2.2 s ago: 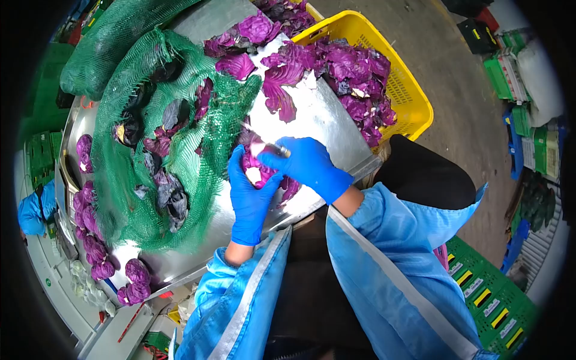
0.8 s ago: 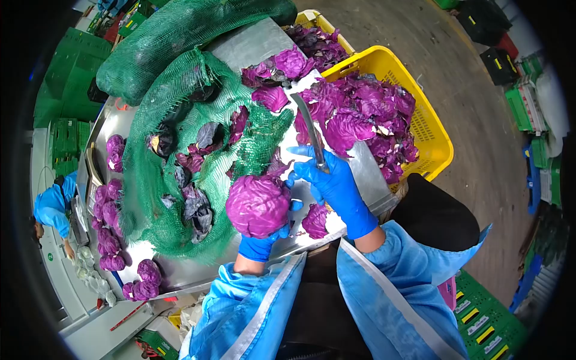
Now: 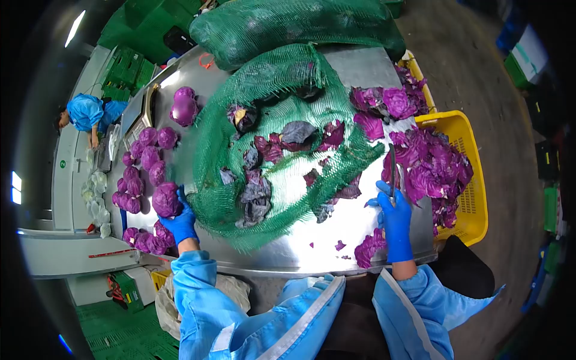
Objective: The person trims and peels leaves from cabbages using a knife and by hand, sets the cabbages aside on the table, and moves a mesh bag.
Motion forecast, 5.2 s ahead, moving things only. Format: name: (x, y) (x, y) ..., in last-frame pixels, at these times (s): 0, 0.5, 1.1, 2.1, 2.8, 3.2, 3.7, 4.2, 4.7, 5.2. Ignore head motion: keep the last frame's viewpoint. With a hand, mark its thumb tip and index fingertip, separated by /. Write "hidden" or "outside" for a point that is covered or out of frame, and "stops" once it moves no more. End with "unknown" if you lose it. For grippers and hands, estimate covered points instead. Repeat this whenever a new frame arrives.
curved knife with wooden handle: (392, 175) (380, 186) (376, 204) (388, 224) (384, 204) (449, 201) (398, 210) (394, 200) (426, 192) (401, 209)
trimmed red cabbage: (167, 200) (151, 182) stops
red cabbage with dark outer leaves: (243, 116) (243, 123) (249, 130) (366, 202) (361, 207) (375, 208) (375, 206) (384, 208) (373, 217) (373, 213)
left hand: (157, 207)/(169, 189) (242, 139)/(233, 130) (251, 135)/(238, 114) (372, 216)/(359, 178) (367, 224)/(352, 186) (382, 224)/(374, 188) (384, 229)/(364, 187) (394, 221)/(386, 183) (376, 238)/(369, 196) (384, 232)/(372, 191)
right hand: (379, 195)/(380, 185) (369, 203)/(368, 194) (367, 207)/(372, 197) (384, 230)/(390, 229) (383, 218)/(386, 206) (440, 198)/(454, 190) (387, 217)/(400, 206) (395, 217)/(412, 196) (415, 197)/(425, 194) (398, 209)/(403, 208)

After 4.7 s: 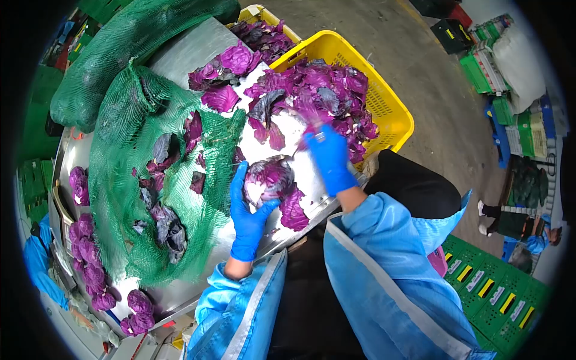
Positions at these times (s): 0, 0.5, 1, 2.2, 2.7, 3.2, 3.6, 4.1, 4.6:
curved knife with wooden handle: (312, 124) (296, 155) (271, 155) (277, 145) (274, 156) (288, 147) (273, 159) (281, 155) (261, 169)
red cabbage with dark outer leaves: (267, 182) (265, 178) (259, 169) (262, 163) (271, 164) (259, 177) (263, 177) (260, 183) (247, 186)
left hand: (278, 202)/(244, 167) (285, 191)/(244, 161) (277, 180)/(236, 150) (276, 181)/(243, 139) (289, 171)/(247, 141) (286, 188)/(235, 162) (284, 194)/(246, 152) (276, 193)/(238, 164) (259, 195)/(233, 167)
right hand: (302, 137)/(315, 126) (292, 157)/(298, 153) (271, 177)/(276, 153) (272, 167)/(275, 137) (285, 176)/(291, 144) (280, 153)/(292, 151) (261, 169)/(264, 151) (268, 171)/(269, 145) (261, 189)/(267, 170)

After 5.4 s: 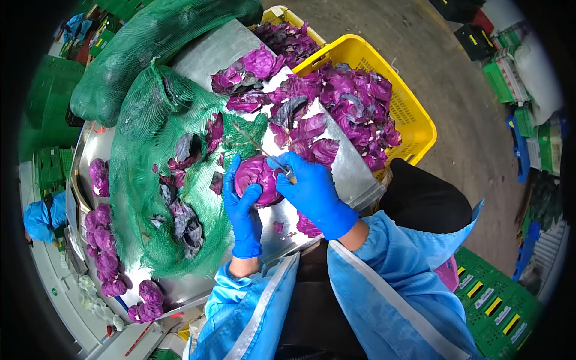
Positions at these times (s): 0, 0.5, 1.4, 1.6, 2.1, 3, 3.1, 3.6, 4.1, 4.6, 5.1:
curved knife with wooden handle: (268, 156) (286, 173) (312, 138) (275, 150) (308, 132) (291, 151) (313, 160) (277, 178) (276, 164) (291, 169) (266, 175)
red cabbage with dark outer leaves: (258, 181) (266, 184) (246, 181) (254, 175) (269, 181) (263, 180) (264, 178) (276, 174) (279, 179) (276, 193) (276, 202)
left hand: (259, 189)/(238, 161) (241, 175)/(260, 165) (217, 176)/(246, 158) (215, 180)/(244, 160) (288, 204)/(252, 158) (265, 205)/(243, 156) (282, 195)/(245, 157) (296, 187)/(256, 154) (297, 189)/(260, 156) (297, 210)/(254, 174) (291, 227)/(264, 167)
right hand: (276, 180)/(274, 162) (290, 188)/(286, 176) (314, 159)/(318, 147) (276, 189)/(276, 138) (296, 167)/(295, 162) (291, 169)/(283, 165) (292, 169)/(299, 150) (293, 192)/(294, 163) (288, 181)/(293, 161) (279, 174)/(288, 170) (278, 202)/(278, 170)

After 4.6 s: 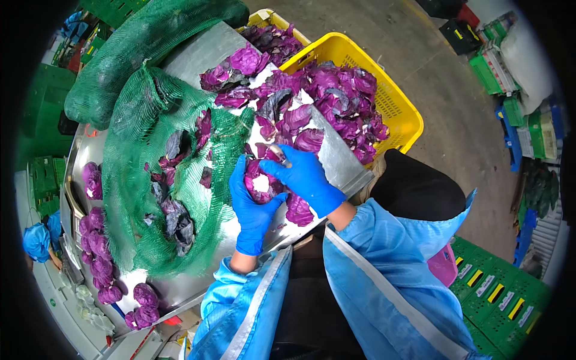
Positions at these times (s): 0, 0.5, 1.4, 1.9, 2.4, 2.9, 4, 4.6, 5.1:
curved knife with wooden handle: (277, 157) (253, 161) (281, 157) (263, 166) (289, 137) (335, 109) (298, 145) (227, 162) (289, 142)
red cabbage with dark outer leaves: (264, 181) (263, 187) (271, 205) (260, 197) (251, 197) (229, 184) (211, 178) (184, 206) (255, 169)
left hand: (285, 197)/(241, 162) (280, 213)/(251, 154) (281, 235)/(266, 185) (267, 233)/(250, 175) (252, 236)/(237, 169) (230, 201)/(213, 167) (186, 184)/(212, 160) (160, 218)/(184, 187) (281, 192)/(235, 146)
right hand: (265, 161)/(275, 159) (265, 187)/(265, 156) (276, 169)/(286, 167) (271, 194)/(272, 173) (286, 156)/(292, 165) (317, 118)/(310, 116) (285, 156)/(291, 145) (234, 199)/(224, 156) (282, 154)/(286, 149)

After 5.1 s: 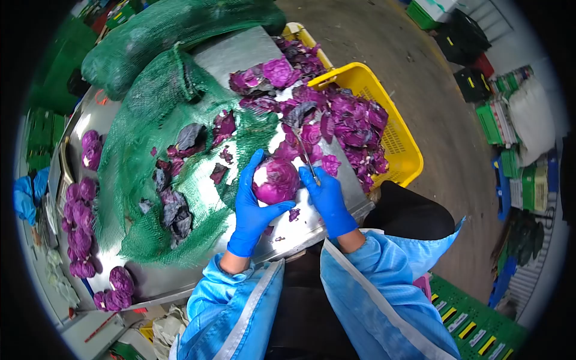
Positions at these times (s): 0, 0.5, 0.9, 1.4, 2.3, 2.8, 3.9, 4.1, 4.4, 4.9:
curved knife with wooden handle: (308, 162) (290, 174) (322, 164) (269, 182) (318, 151) (401, 148) (349, 131) (294, 156) (333, 149) (313, 148)
red cabbage with dark outer leaves: (275, 181) (289, 187) (272, 198) (276, 199) (251, 194) (257, 190) (238, 188) (220, 195) (141, 224) (98, 253)
left hand: (296, 207)/(260, 155) (304, 200)/(281, 159) (293, 220)/(256, 178) (290, 220)/(272, 166) (239, 215)/(252, 168) (262, 202)/(249, 172) (222, 180)/(258, 169) (212, 190)/(246, 180) (130, 227)/(139, 204) (89, 253)/(92, 233)
right hand: (301, 172)/(302, 168) (298, 190)/(309, 165) (311, 165)/(315, 167) (282, 202)/(288, 163) (307, 171)/(303, 178) (395, 138)/(381, 142) (325, 151)/(357, 125) (292, 171)/(293, 160) (329, 134)/(328, 126) (303, 155)/(301, 151)

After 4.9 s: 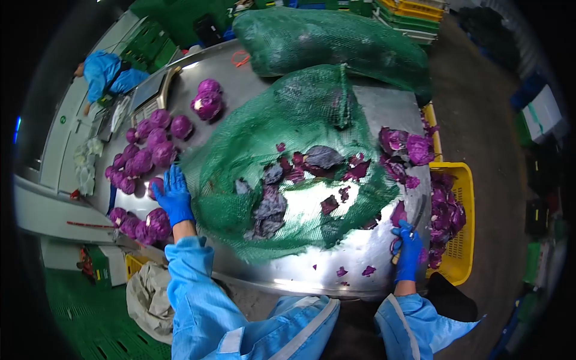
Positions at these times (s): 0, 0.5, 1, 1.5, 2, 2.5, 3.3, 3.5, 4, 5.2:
curved knife with wooden handle: (413, 227) (416, 226) (413, 227) (412, 225) (391, 262) (375, 270) hidden hidden hidden hidden
red cabbage with dark outer leaves: (157, 188) (164, 152) stops
large dark red cabbage: hidden (299, 98) (308, 124) (335, 195) (358, 251) (356, 250) (361, 251) (359, 251) (362, 258) (410, 229)
open green mesh bag: (288, 166) (305, 160) (291, 164) (289, 157) stops
left hand: (152, 184)/(167, 169) (291, 89)/(276, 69) (310, 109)/(286, 95) (324, 205)/(318, 176) (361, 277)/(354, 237) (360, 277)/(344, 229) (364, 275)/(346, 233) (361, 273)/(344, 231) (370, 279)/(358, 242) (412, 237)/(397, 203)
right hand: (403, 229)/(402, 224) (401, 231)/(398, 228) (400, 230)/(399, 226) (398, 231)/(397, 226) (389, 269)/(395, 259) (371, 279)/(376, 276) (369, 266)/(374, 262) (369, 270)/(371, 266) (372, 269)/(377, 264) (432, 250)/(441, 237)

